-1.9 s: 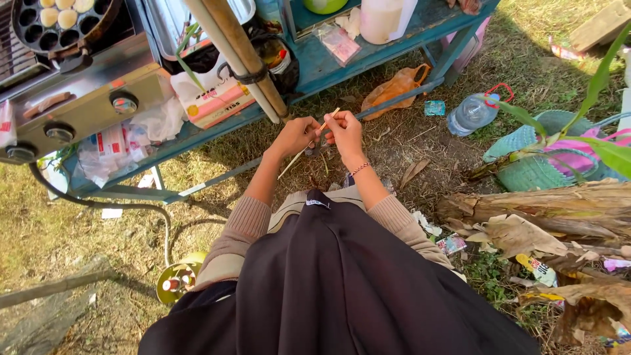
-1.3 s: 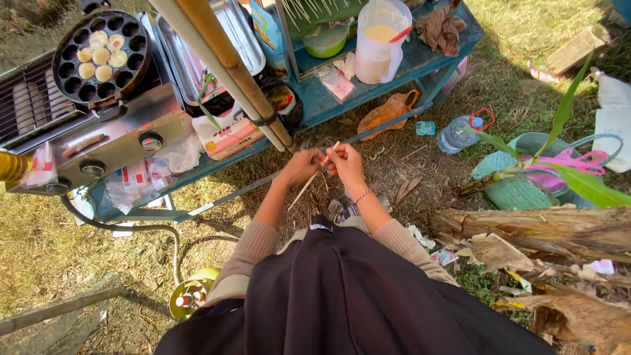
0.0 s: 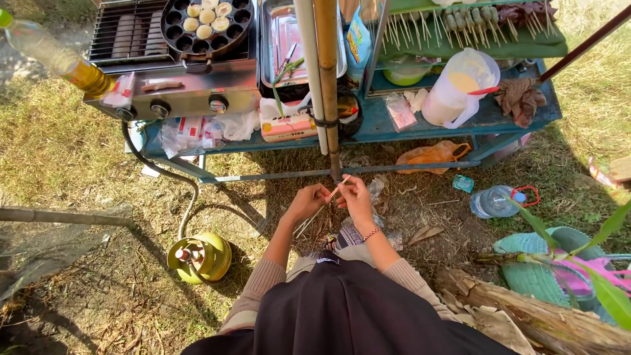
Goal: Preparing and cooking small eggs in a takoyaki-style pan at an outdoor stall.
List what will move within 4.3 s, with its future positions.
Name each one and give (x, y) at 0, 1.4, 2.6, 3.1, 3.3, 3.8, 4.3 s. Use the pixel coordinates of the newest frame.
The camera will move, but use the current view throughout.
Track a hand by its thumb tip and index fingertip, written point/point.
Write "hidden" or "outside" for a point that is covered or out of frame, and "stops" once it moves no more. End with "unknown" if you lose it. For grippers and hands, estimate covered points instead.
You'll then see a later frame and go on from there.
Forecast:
bamboo skewer: (332, 193) (347, 139) (355, 144) (347, 139) (351, 141) (414, 149) (445, 163)
left hand: (331, 199)/(327, 197) (347, 145)/(343, 146) (354, 148)/(351, 148) (347, 146)/(341, 144) (350, 149)/(345, 147) (401, 152)/(403, 155) (431, 170)/(426, 164)
right hand: (339, 184)/(341, 179) (348, 135)/(348, 140) (360, 133)/(358, 139) (350, 132)/(348, 136) (354, 134)/(352, 140) (412, 143)/(412, 153) (444, 161)/(439, 160)

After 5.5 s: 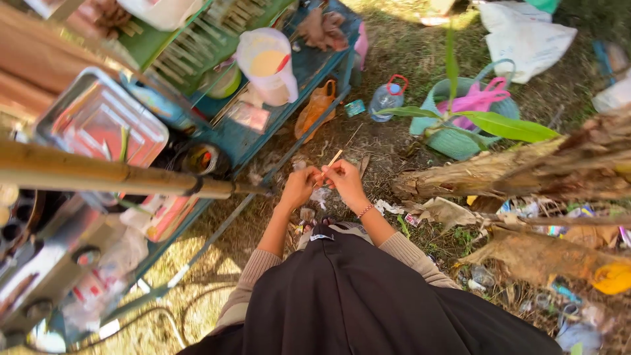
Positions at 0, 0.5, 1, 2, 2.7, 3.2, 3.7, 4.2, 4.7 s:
bamboo skewer: (328, 166) (272, 191) (243, 265) (216, 276) (77, 268) outside outside outside outside
bamboo skewer: hidden hidden hidden (191, 303) outside outside outside outside outside
left hand: (319, 174)/(319, 178) (277, 206)/(273, 203) (253, 274)/(254, 274) (192, 300)/(191, 302) outside outside outside outside outside
right hand: (324, 166)/(326, 170) (268, 193)/(277, 196) (239, 273)/(247, 270) (207, 265)/(210, 267) (72, 260)/(77, 258) outside outside outside outside

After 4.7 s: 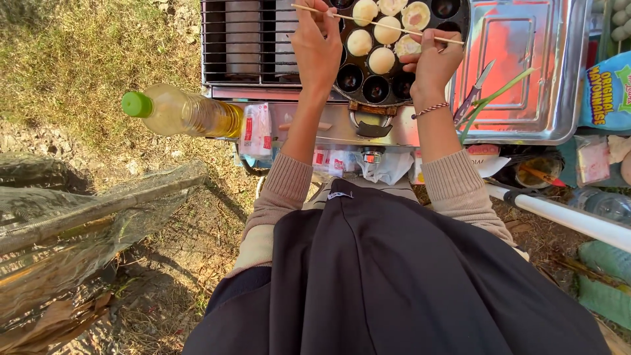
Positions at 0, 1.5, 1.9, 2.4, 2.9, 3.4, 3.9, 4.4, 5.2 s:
bamboo skewer: (422, 35) (447, 19) (450, 5) outside (437, 3) (427, 37) (424, 44) (456, 30) (453, 45)
bamboo skewer: (330, 14) (328, 11) outside outside outside (357, 2) (356, 2) (368, 7) (374, 1)
left hand: (331, 8)/(322, 10) (342, 10)/(334, 9) outside outside outside outside outside (369, 5)/(362, 2) outside
right hand: (430, 28)/(432, 33) (451, 11)/(456, 18) outside outside outside/(453, 3) (440, 33)/(439, 37) (421, 34)/(422, 37) (465, 21)/(469, 31) (470, 42)/(469, 46)

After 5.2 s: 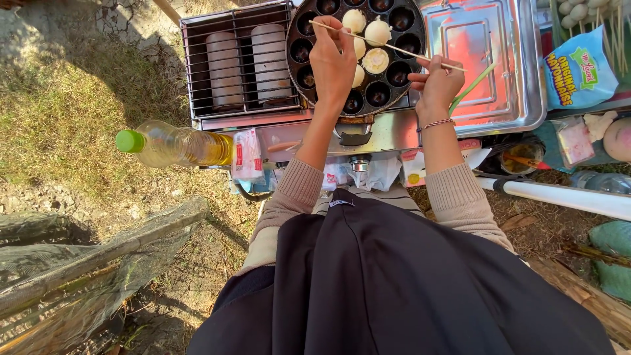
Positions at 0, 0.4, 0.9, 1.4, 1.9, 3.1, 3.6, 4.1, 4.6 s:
bamboo skewer: (422, 57) (426, 59) (422, 60) (423, 61) (432, 67) (407, 83) (373, 75) (398, 79) (408, 90)
bamboo skewer: (341, 31) (342, 25) (339, 39) (325, 49) (340, 51) (301, 74) (281, 81) (288, 87) (288, 85)
left hand: (344, 27)/(334, 26) (353, 31)/(347, 26) (343, 37)/(335, 33) (327, 46)/(318, 41) (343, 46)/(333, 44) (300, 71)/(292, 70) (277, 80)/(270, 77) (283, 85)/(276, 84) (288, 82)/(281, 82)
right hand: (437, 53)/(438, 56) (436, 62)/(436, 67) (431, 56)/(433, 64) (427, 51)/(431, 56) (443, 57)/(445, 62) (417, 81)/(422, 84) (379, 69)/(384, 72) (412, 75)/(415, 78) (426, 84)/(428, 88)

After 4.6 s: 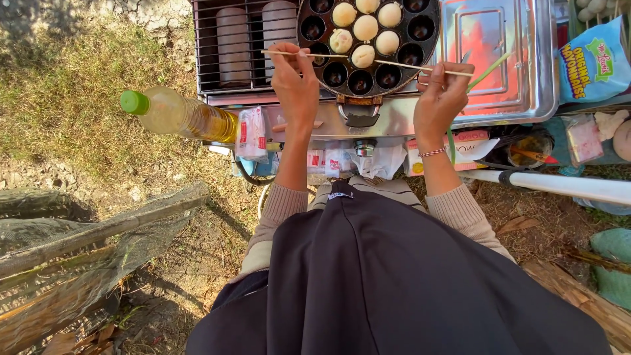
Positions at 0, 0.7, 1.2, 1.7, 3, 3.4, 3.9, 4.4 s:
bamboo skewer: (423, 68) (406, 52) (412, 45) (382, 23) (411, 14) (400, 12) (434, 11) (400, 91)
bamboo skewer: (304, 54) (315, 36) (324, 30) (290, 18) outside (341, 2) (302, 26) (314, 90)
left hand: (303, 51)/(297, 50) (313, 32)/(307, 31) (322, 30)/(314, 28) (288, 14)/(280, 12) outside outside (302, 16)/outside (302, 105)/(309, 85)
right hand: (441, 63)/(443, 68) (412, 45)/(416, 49) (424, 44)/(426, 47) (389, 14)/(392, 21) (423, 8)/(425, 17) (401, 3)/(406, 10) (451, 7)/(452, 15) (420, 88)/(416, 91)

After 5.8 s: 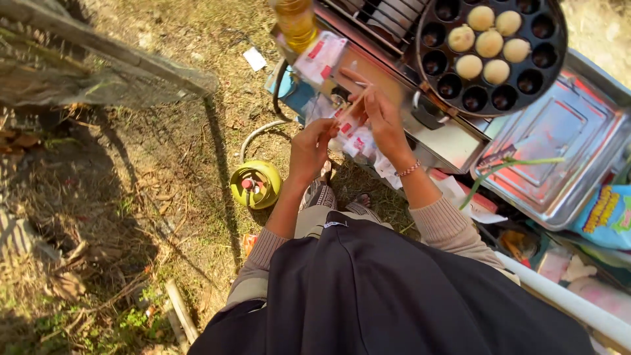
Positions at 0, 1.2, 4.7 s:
bamboo skewer: (353, 105) (301, 31) (329, 36)
bamboo skewer: (349, 110) (293, 48) (319, 56)
oil bottle with green cap: (294, 20) (530, 106) (542, 117)
left hand: (334, 129)/(334, 124) (297, 63)/(300, 58) (320, 67)/(324, 63)
right hand: (369, 94)/(353, 100) (475, 105)/(487, 76) (517, 101)/(516, 98)

